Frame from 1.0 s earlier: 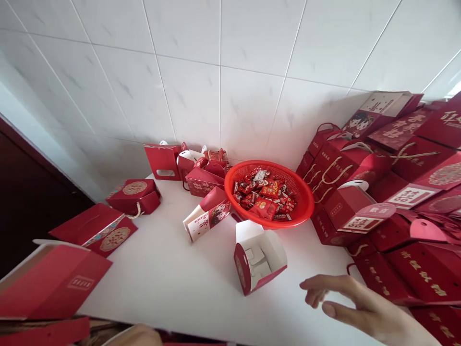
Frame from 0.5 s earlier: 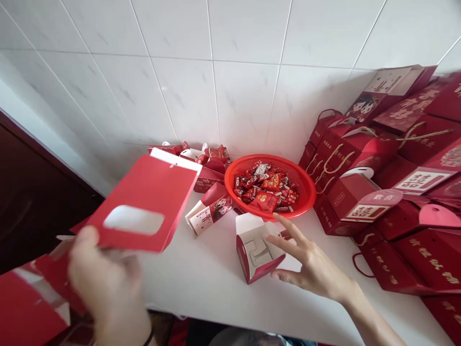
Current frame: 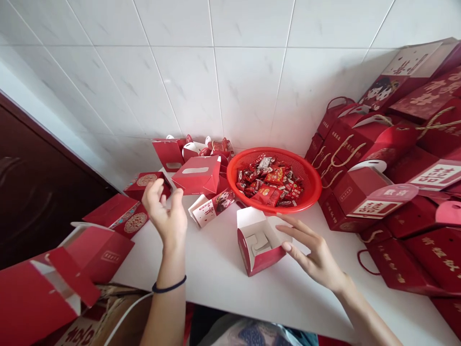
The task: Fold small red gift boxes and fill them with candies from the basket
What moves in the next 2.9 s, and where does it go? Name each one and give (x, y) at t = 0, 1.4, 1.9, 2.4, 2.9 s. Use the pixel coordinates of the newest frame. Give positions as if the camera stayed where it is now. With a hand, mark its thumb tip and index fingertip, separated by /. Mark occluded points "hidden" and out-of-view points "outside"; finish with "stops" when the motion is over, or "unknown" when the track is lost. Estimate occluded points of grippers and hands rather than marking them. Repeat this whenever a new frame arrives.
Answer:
red and gold candy packet: (276, 176) (276, 176) (280, 167) (285, 158) (295, 148)
small wrapped candy: hidden hidden hidden (261, 184) (248, 213)
right hand: (282, 246)/(274, 230) (298, 187)/(293, 182) (272, 185)/(266, 180) (288, 161)/(285, 156) (299, 155)/(301, 152)

